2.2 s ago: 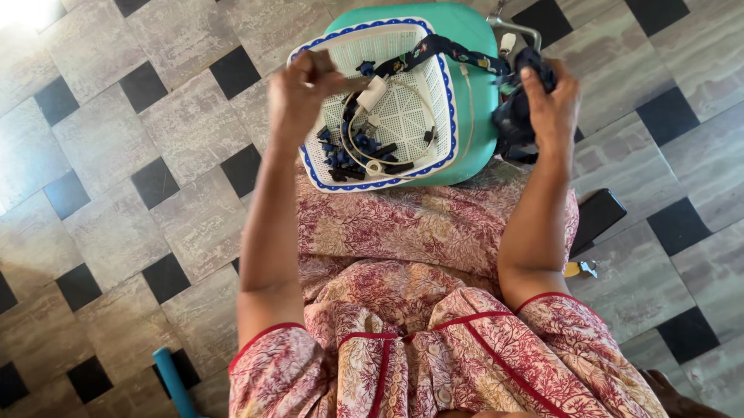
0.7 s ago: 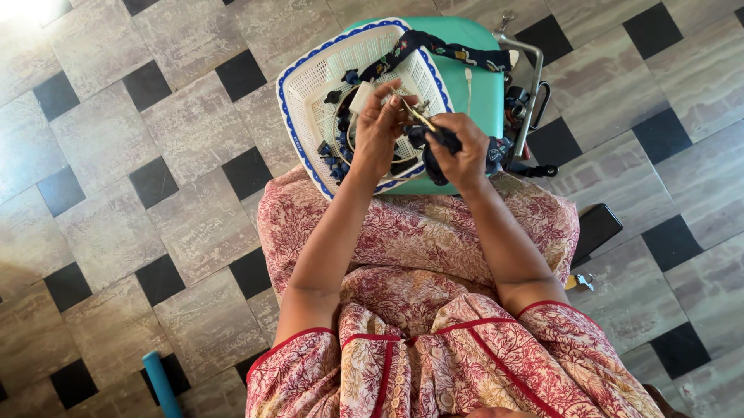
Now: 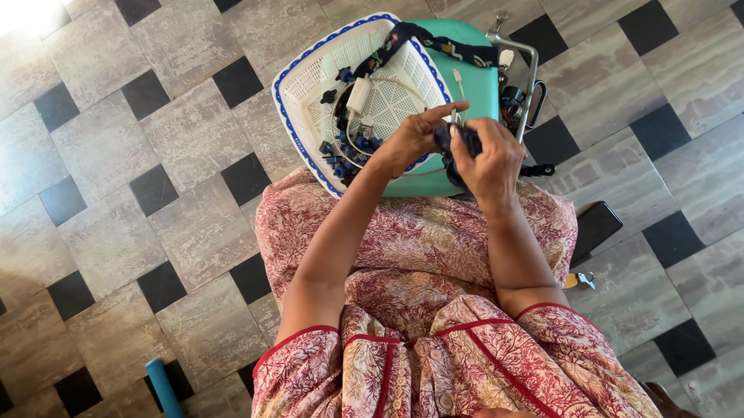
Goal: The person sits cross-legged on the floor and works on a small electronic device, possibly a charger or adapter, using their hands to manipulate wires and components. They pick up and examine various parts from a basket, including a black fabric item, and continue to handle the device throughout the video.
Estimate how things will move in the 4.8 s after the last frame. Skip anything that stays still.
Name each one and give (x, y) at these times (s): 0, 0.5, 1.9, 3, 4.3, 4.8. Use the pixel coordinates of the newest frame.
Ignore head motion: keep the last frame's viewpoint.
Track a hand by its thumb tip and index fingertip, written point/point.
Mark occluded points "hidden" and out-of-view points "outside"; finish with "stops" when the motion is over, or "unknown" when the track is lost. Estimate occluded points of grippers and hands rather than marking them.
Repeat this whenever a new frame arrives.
dark navy patterned cloth: (456, 151) (458, 135) (462, 148) (452, 140) (454, 152) (463, 166)
small metal bracket assembly: (451, 118) (430, 106) (431, 105) (407, 108) (412, 114) (393, 107)
left hand: (453, 142)/(461, 103) (430, 104)/(434, 103) (423, 124)/(424, 101) (405, 111)/(408, 105) (401, 106)/(400, 83) (391, 101)/(387, 91)
right hand: (455, 129)/(468, 128) (458, 107)/(478, 84) (459, 114)/(460, 97) (423, 135)/(419, 112) (424, 137)/(419, 118) (455, 125)/(449, 125)

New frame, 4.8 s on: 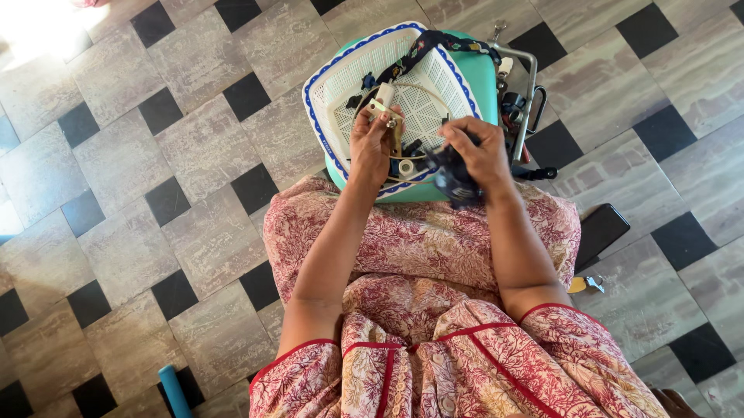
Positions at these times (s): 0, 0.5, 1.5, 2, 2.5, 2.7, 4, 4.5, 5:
dark navy patterned cloth: (458, 172) (438, 171) (446, 177) (445, 181) (438, 176) (437, 176) (490, 184) (478, 145) (475, 145)
small metal bracket assembly: (387, 117) (403, 119) (400, 124) (421, 125) (426, 122) (426, 123) (380, 104) (380, 97) (387, 101)
left hand: (385, 112)/(380, 103) (406, 127)/(399, 107) (405, 124)/(404, 102) (422, 136)/(420, 103) (426, 139)/(429, 113) (426, 140)/(428, 110) (387, 112)/(387, 99) (383, 106)/(384, 97) (392, 111)/(390, 94)
right hand: (447, 132)/(442, 133) (414, 137)/(423, 119) (444, 129)/(439, 133) (431, 129)/(434, 127) (441, 123)/(440, 122) (437, 125)/(437, 126) (547, 113)/(535, 121) (497, 86)/(492, 76) (512, 80)/(495, 80)

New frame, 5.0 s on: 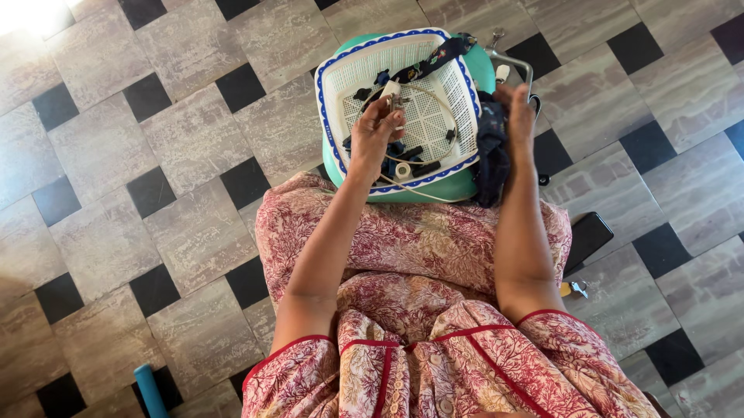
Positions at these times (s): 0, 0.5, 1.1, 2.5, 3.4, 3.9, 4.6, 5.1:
dark navy patterned cloth: (492, 149) (491, 156) (473, 208) stops
small metal bracket assembly: (393, 104) (396, 108) (405, 114) (419, 124) (420, 134) stops
left hand: (398, 114)/(395, 98) (406, 120)/(400, 103) (412, 126)/(409, 109) (417, 135)/(417, 119) (420, 146)/(421, 127) (417, 146)/(419, 129) (420, 142)/(420, 131) (423, 141)/(423, 131)
right hand: (513, 91)/(495, 90) (495, 106)/(495, 96) (488, 141)/(477, 134) (432, 122)/(431, 125) (426, 142)/(436, 141) (425, 145)/(432, 142) (426, 144)/(428, 130) (429, 139)/(436, 135)

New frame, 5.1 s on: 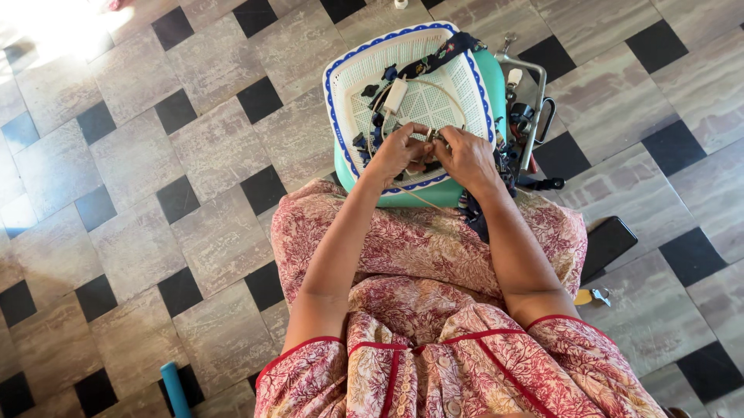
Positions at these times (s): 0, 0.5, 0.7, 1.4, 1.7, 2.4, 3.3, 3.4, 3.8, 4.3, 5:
right hand: (437, 141)/(443, 137) (441, 140)/(441, 129) (435, 134)/(443, 135) (436, 139)/(441, 124) (439, 138)/(442, 127) (436, 146)/(441, 137) (437, 133)/(445, 133) (433, 138)/(444, 124) stops

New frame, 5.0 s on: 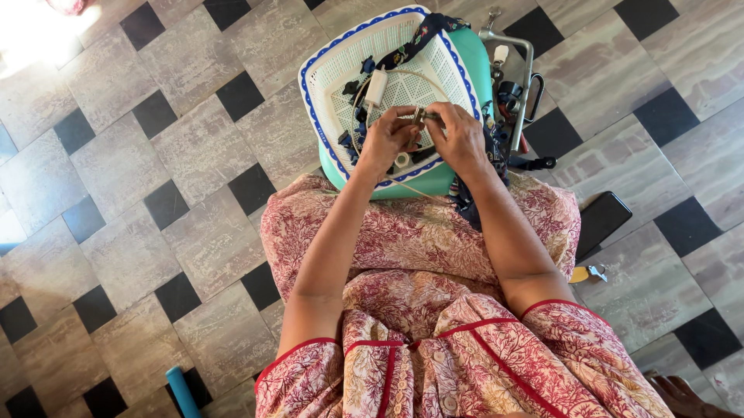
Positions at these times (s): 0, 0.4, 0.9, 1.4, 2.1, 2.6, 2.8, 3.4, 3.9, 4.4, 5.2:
small metal bracket assembly: (420, 116) (420, 118) (419, 120) (420, 126) (424, 133) (406, 121) (404, 118) (418, 107) (421, 114) (416, 112) (415, 113)
left hand: (412, 127)/(414, 112) (415, 131)/(417, 122) (415, 130)/(416, 118) (413, 133)/(415, 121) (415, 143)/(417, 128) (399, 136)/(397, 116) (397, 135)/(394, 113) (413, 122)/(411, 101) (417, 128)/(415, 114) (415, 128)/(408, 110) (413, 126)/(407, 113)
right hand: (427, 118)/(432, 108) (425, 116)/(433, 116) (424, 124)/(429, 115) (426, 134)/(431, 123) (421, 138)/(433, 129) (411, 122)/(415, 106) (409, 118)/(413, 107) (424, 117)/(429, 102) (427, 115)/(429, 103) (421, 121)/(426, 107) (419, 119)/(423, 99)

